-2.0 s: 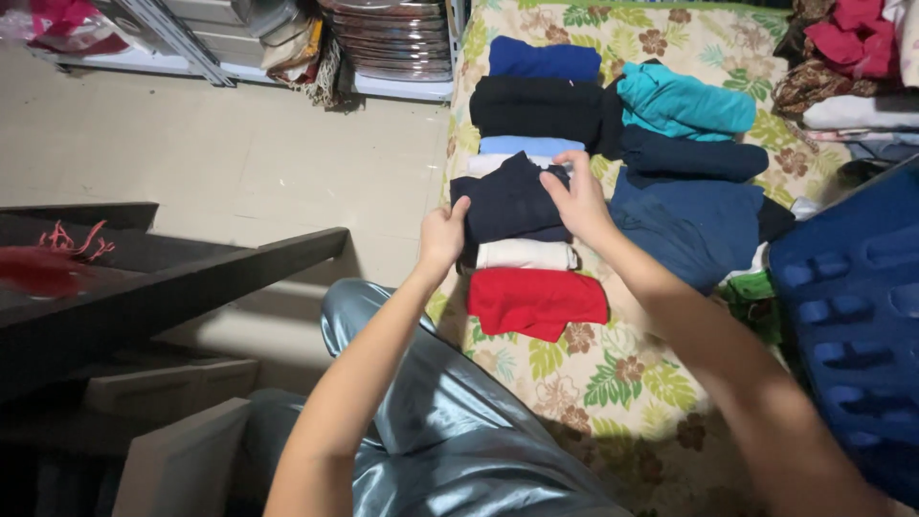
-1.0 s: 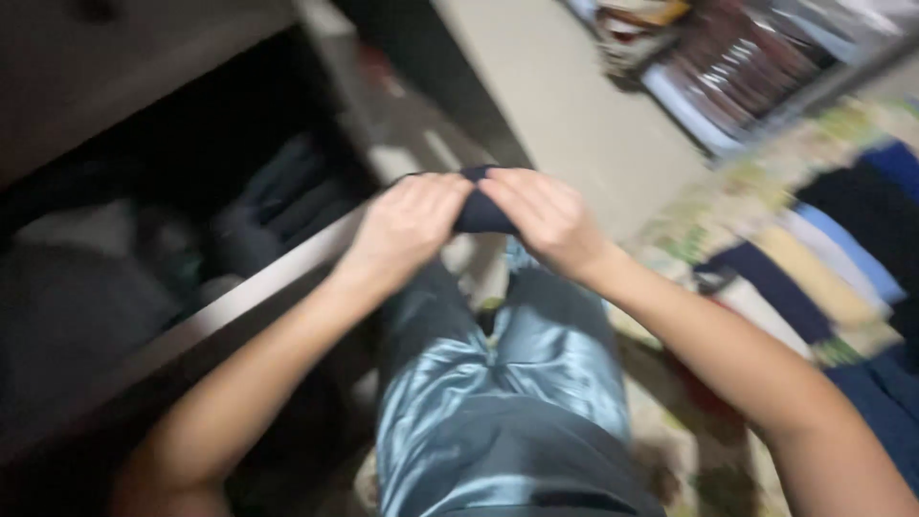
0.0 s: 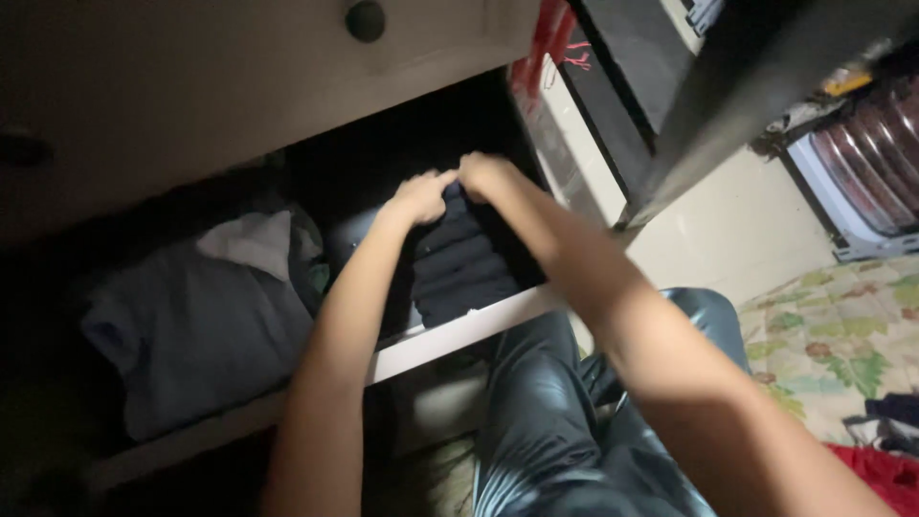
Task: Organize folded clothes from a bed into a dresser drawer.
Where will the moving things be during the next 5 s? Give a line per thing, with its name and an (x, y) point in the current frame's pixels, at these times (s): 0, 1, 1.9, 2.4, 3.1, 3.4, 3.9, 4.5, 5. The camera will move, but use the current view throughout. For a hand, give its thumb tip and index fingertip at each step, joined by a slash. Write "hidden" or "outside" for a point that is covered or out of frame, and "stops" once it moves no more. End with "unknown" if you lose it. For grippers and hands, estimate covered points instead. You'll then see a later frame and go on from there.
left hand: (437, 204)/(458, 176) outside outside outside outside outside outside outside outside
right hand: (466, 182)/(467, 182) outside outside outside outside outside outside outside outside

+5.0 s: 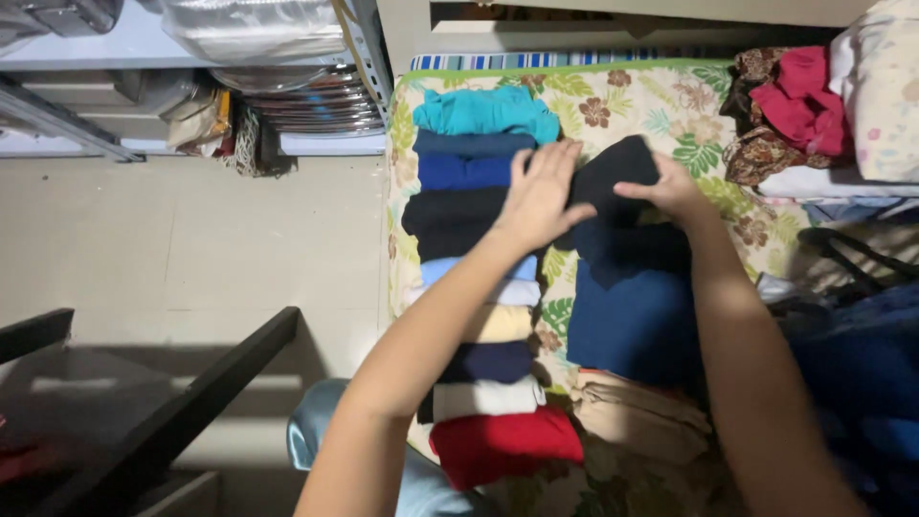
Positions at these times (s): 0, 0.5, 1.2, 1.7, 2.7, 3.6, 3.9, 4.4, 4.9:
small black folded garment: (610, 181) (627, 160) (503, 440) outside outside hidden hidden hidden hidden
dark blue rolled garment: (636, 247) (638, 221) outside outside outside hidden hidden hidden hidden
blue folded shirt with print: (632, 323) (632, 323) (632, 323) (632, 323) (632, 323) (632, 323) (632, 323) (562, 266) (497, 223)
left hand: (584, 206)/(577, 145) (587, 177)/(591, 161) (505, 319)/(499, 222) outside outside outside (354, 386)/(355, 358) (497, 324)/(505, 309) (451, 278)/(383, 207)
right hand: (615, 200)/(618, 167) (634, 244)/(646, 208) (581, 290)/(575, 252) outside outside (135, 492)/(109, 484) (459, 332)/(447, 310) (567, 266)/(577, 205) (549, 239)/(566, 233)

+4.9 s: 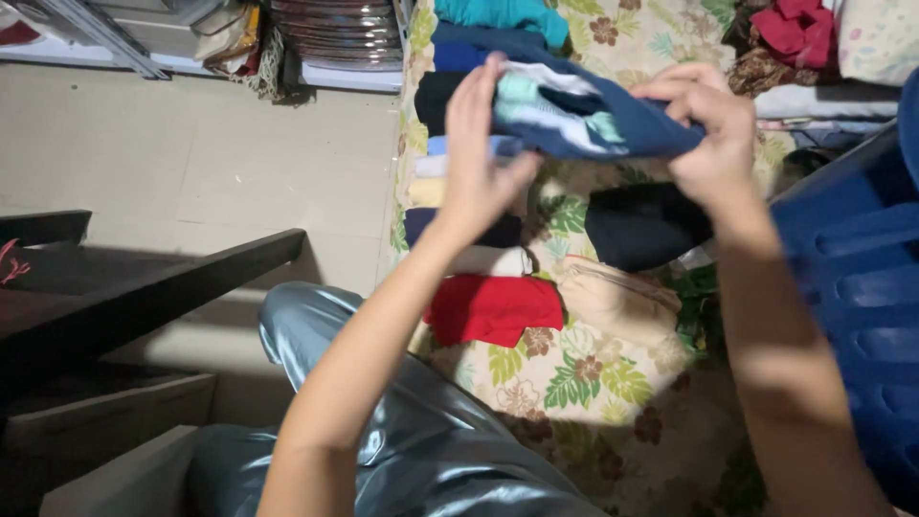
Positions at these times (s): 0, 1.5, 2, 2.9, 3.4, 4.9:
blue folded shirt with print: (589, 115) (616, 137) (581, 191) stops
black folded garment with white tag: (646, 224) (656, 238) (707, 118) (484, 195) (99, 427) outside
left hand: (537, 167)/(491, 78) (606, 130)/(579, 100) (591, 154)/(592, 95) (390, 149)/(420, 150) (51, 466)/(39, 434) outside
right hand: (637, 136)/(657, 128) (671, 224)/(672, 193) (731, 110)/(708, 89) (514, 154)/(457, 156) (122, 431)/(94, 392) (42, 505)/(2, 516)

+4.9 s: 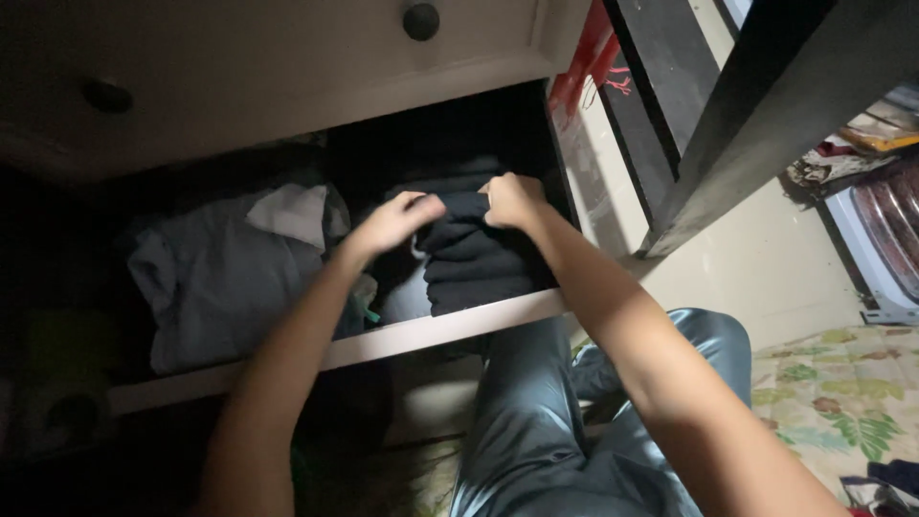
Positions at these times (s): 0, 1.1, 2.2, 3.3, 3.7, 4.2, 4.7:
stack of black folded clothes: outside outside outside outside outside (662, 241) (487, 232)
left hand: (434, 211)/(432, 200) (467, 220)/(430, 186) (912, 419)/outside outside outside (640, 292)/(633, 250) (459, 289)/(433, 238)
right hand: (493, 219)/(475, 198) (495, 210)/(504, 195) outside outside outside (666, 305)/(730, 222) (526, 251)/(499, 206)

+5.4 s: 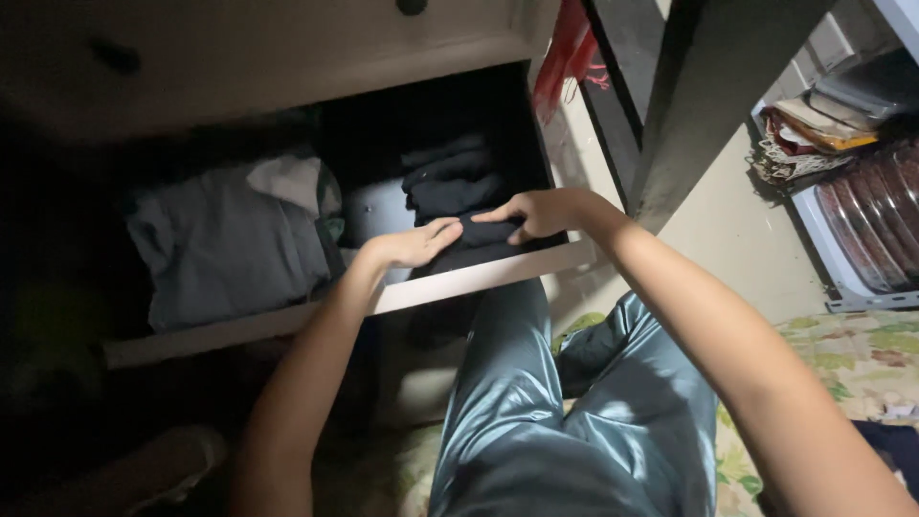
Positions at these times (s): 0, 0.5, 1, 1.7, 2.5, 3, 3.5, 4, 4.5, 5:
red folded shirt: outside outside outside (800, 503) (471, 164) (450, 180) (470, 168) stops
white folded garment with gray band: (883, 516) (883, 516) (883, 516) (833, 485) (459, 101) (452, 154) (464, 137) (473, 144) stops
navy purple folded garment: (890, 442) (890, 442) (890, 442) (890, 442) (890, 442) (890, 442) (890, 442) (890, 442) (808, 438) (641, 271)
left hand: (462, 232)/(454, 214) (674, 243)/(682, 210) (848, 506)/(871, 494) (768, 471)/(861, 464) (445, 155)/(446, 111) (445, 175)/(444, 145) (399, 128)/(414, 139) (746, 278)/(768, 258) (782, 408)/(826, 403) (603, 271)/(634, 251)
right hand: (517, 243)/(472, 216) (767, 292)/(765, 276) outside/(907, 506) (777, 513)/(857, 483) (504, 141)/(498, 103) (505, 165)/(488, 150) (526, 191)/(510, 135) (833, 412)/(849, 396) (805, 462)/(844, 443) (660, 314)/(671, 264)

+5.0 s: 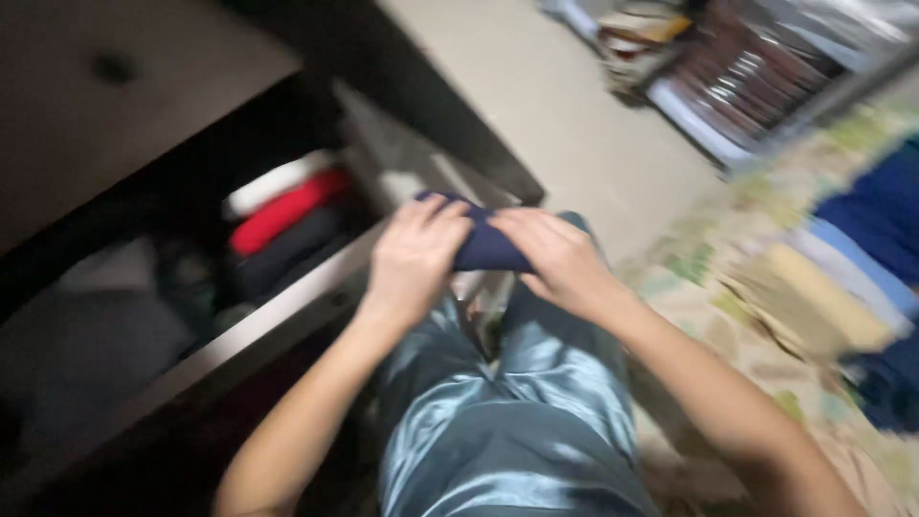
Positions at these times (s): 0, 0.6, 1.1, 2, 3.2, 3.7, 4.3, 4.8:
navy purple folded garment: (485, 240) (279, 171) (289, 162) hidden hidden (183, 232) stops
pale yellow folded garment: (807, 302) hidden hidden (786, 322) (235, 239) (267, 194) (263, 194) (259, 189)
pale lavender folded garment: (847, 280) hidden hidden (837, 296) (171, 191) (250, 178) (246, 178) (233, 167)
left hand: (453, 256)/(464, 225) (272, 197)/(255, 159) (296, 176)/(274, 153) (763, 294)/(828, 260) (193, 231)/(185, 230) (237, 210)/(229, 176) (260, 221)/(236, 178) (257, 247)/(249, 212)
right hand: (522, 274)/(500, 223) (292, 155)/(289, 149) (313, 183)/(286, 147) (782, 342)/(842, 307) (230, 209)/(198, 196) (293, 174)/(283, 162) (293, 180)/(267, 161) (303, 234)/(280, 200)

